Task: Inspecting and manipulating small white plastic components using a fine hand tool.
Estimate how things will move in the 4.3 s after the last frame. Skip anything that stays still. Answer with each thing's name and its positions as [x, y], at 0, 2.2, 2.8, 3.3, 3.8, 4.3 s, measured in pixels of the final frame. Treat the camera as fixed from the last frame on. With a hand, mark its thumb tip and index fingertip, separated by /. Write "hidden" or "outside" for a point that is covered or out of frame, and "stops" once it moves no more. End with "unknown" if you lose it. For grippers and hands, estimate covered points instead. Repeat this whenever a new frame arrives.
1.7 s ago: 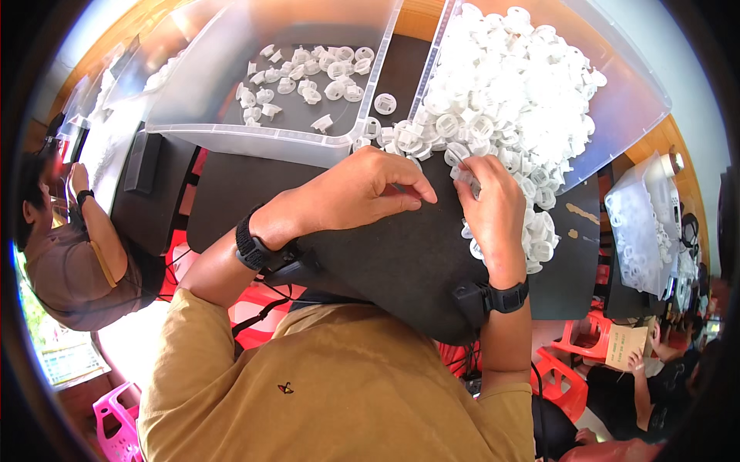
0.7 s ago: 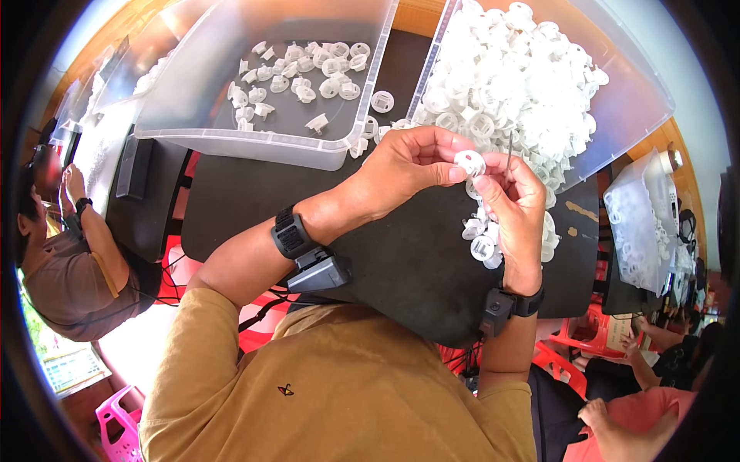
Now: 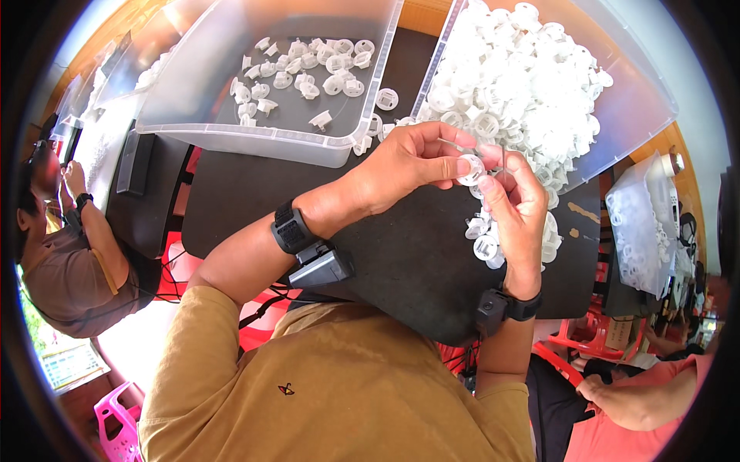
thin metal hand tool with blue handle: [504, 169] [483, 162] stops
small white plastic cap: [469, 170] [459, 131] [461, 133] [462, 133] stops
left hand: [466, 165]/[474, 153] [452, 144]/[455, 122] [454, 146]/[458, 125] [454, 145]/[459, 126] [458, 150]/[462, 129] [455, 155]/[455, 133]

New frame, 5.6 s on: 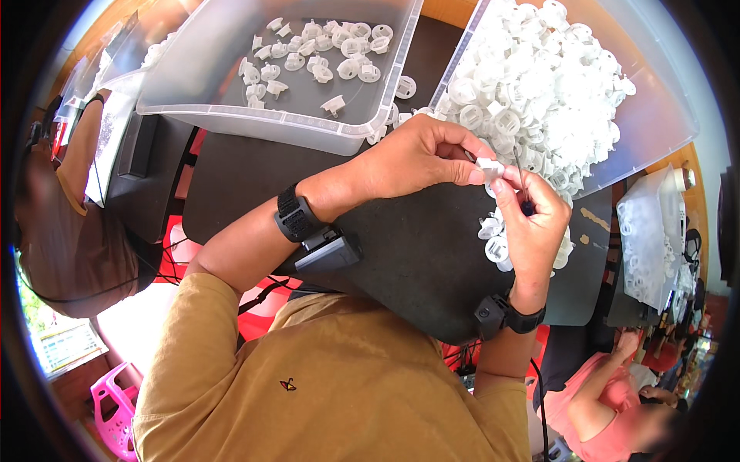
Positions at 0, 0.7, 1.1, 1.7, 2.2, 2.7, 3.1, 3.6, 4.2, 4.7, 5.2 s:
thin metal hand tool with blue handle: [521, 181] [522, 182] [513, 185] [515, 181] [504, 187] [520, 177] [530, 165] stops
left hand: [478, 178]/[491, 162] [478, 178]/[487, 165] [477, 182]/[488, 170] [480, 179]/[490, 169] [478, 182]/[487, 175] [484, 178]/[494, 168] [481, 159]/[492, 147] [485, 170]/[500, 143] [489, 179]/[499, 154] [486, 185]/[501, 163] [487, 189]/[501, 165]
right hand: [498, 180]/[505, 172] [491, 185]/[498, 180] [492, 187]/[500, 180] [490, 184]/[496, 186] [490, 189]/[495, 192] [496, 180]/[494, 176] [509, 174]/[509, 159] [521, 168]/[513, 162] [510, 168]/[505, 166] [507, 173]/[503, 168] [504, 173]/[506, 177]

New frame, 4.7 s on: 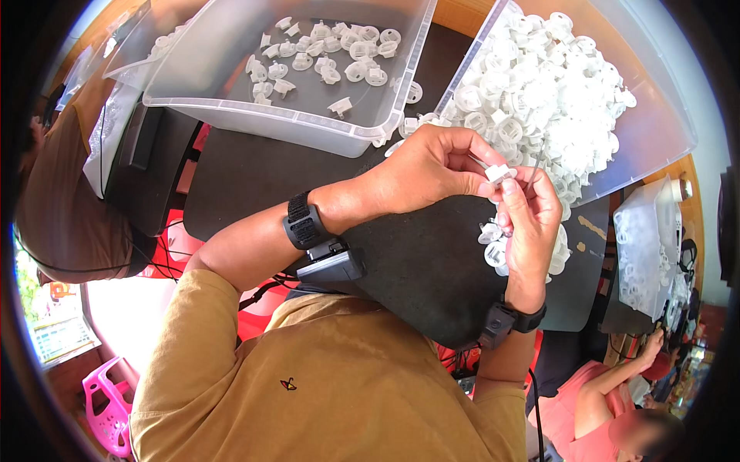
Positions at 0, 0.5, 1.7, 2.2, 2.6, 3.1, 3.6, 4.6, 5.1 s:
thin metal hand tool with blue handle: [533, 177] [532, 176] [516, 164] [509, 170] [526, 166] [508, 165] [501, 163] [499, 168] [505, 168]
small white plastic cap: [501, 174] [500, 176] [477, 147] [484, 166] [496, 171] [483, 142] stops
left hand: [489, 190]/[503, 169] [489, 194]/[503, 171] [477, 149]/[479, 137] [485, 176]/[487, 166] [490, 185]/[497, 171] [476, 149]/[484, 137] [469, 140]/[479, 125] [474, 154]/[482, 133] [475, 141]/[482, 129]
right hand: [509, 179]/[505, 174] [506, 179]/[507, 183] [515, 180]/[513, 149] [491, 175]/[500, 146] [509, 171]/[503, 159] [513, 187]/[510, 154] [512, 186]/[504, 155] [504, 189]/[496, 155] [512, 189]/[506, 156]

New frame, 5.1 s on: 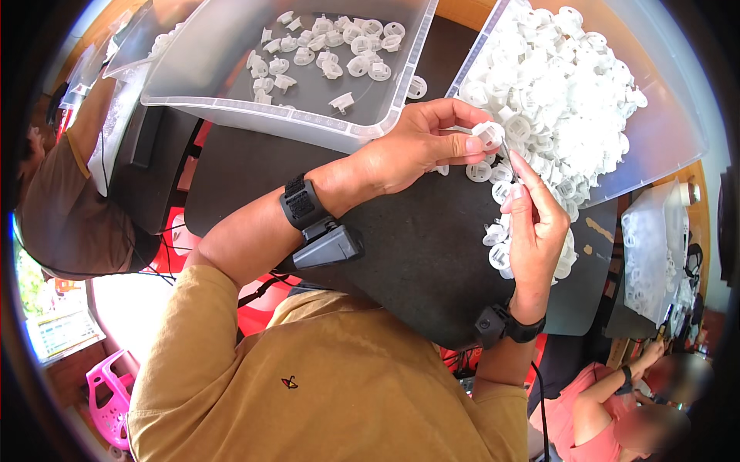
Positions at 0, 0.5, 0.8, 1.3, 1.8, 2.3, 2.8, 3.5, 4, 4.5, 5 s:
thin metal hand tool with blue handle: [512, 167] [508, 168] [505, 169] [499, 174] [519, 163] [504, 162] [501, 160] [492, 172] [534, 170] [532, 166] [512, 159]
small white plastic cap: [488, 135] [489, 138] [487, 140] [484, 153] [490, 131] [488, 130] [487, 131] [488, 146] [505, 167] [504, 165] [489, 132]
left hand: [481, 139]/[488, 126] [480, 146]/[488, 129] [481, 154]/[487, 130] [479, 165]/[487, 144] [481, 139]/[490, 121] [483, 146]/[487, 121] [482, 149]/[484, 124] [483, 163]/[486, 138] [495, 176]/[506, 157] [492, 181]/[507, 152] [479, 146]/[490, 122]
right hand: [519, 189]/[513, 155] [517, 190]/[509, 154] [512, 188]/[505, 155] [510, 198]/[501, 167] [525, 188]/[521, 150] [514, 189]/[509, 145] [511, 191]/[506, 146] [509, 198]/[497, 154] [514, 174]/[512, 163] [516, 172]/[513, 174] [521, 187]/[518, 148]

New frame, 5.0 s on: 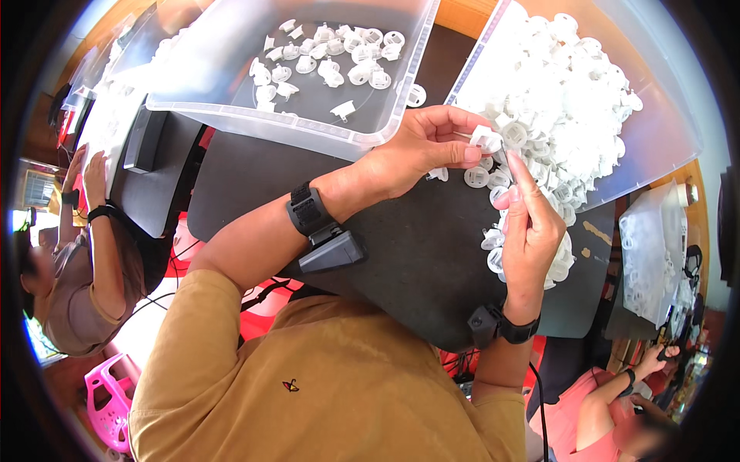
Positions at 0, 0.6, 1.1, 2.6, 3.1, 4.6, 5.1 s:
thin metal hand tool with blue handle: [509, 165] [494, 168] hidden [525, 169] [520, 184] [498, 169] [494, 170]
small white plastic cap: [486, 140] [484, 140] [482, 147] [498, 168] [495, 167] [483, 140] [479, 148]
left hand: [476, 153]/[487, 130] [472, 157]/[481, 130] [474, 159]/[482, 136] [494, 173]/[507, 159] [492, 176]/[507, 165] [475, 152]/[483, 128] [473, 166]/[478, 137]
right hand: [517, 192]/[514, 155] [506, 193]/[499, 154] [502, 200]/[491, 157] [503, 182]/[507, 172] [503, 184]/[509, 175] [503, 189]/[499, 165] [499, 190]/[498, 161]

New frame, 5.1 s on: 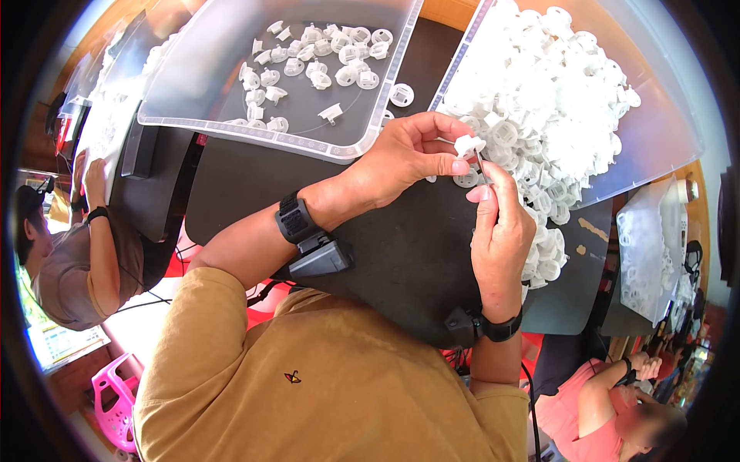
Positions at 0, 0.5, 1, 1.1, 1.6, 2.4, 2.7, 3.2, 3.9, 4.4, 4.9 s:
thin metal hand tool with blue handle: [482, 171] [477, 174] [470, 174] [469, 175] [518, 191] [545, 181] [530, 178] [520, 177] [518, 188] [512, 189] [503, 187]
small white plastic cap: [469, 146] [465, 148] [461, 155] [462, 157] [481, 155] [351, 134] [284, 131] stops
small white plastic cap: hidden hidden hidden hidden hidden [503, 182] [492, 164] [484, 166] [478, 177] [479, 180] [478, 185]
left hand: [461, 168]/[466, 137] [460, 167]/[463, 140] [458, 171]/[467, 147] [458, 172]/[467, 149] [479, 181]/[487, 146] [494, 216]/[518, 156] [485, 176]/[492, 155] [472, 176]/[481, 158] [474, 180]/[478, 172] [472, 187]/[480, 176] [472, 186]/[479, 179]
right hand: [488, 191]/[486, 162] [482, 197]/[481, 162] [481, 200]/[477, 163] [482, 203]/[477, 165] [498, 191]/[501, 179] [502, 180]/[505, 178] [506, 172]/[500, 172] [496, 174]/[487, 178] [487, 188]/[492, 176] [486, 192]/[494, 187] [480, 198]/[490, 187]

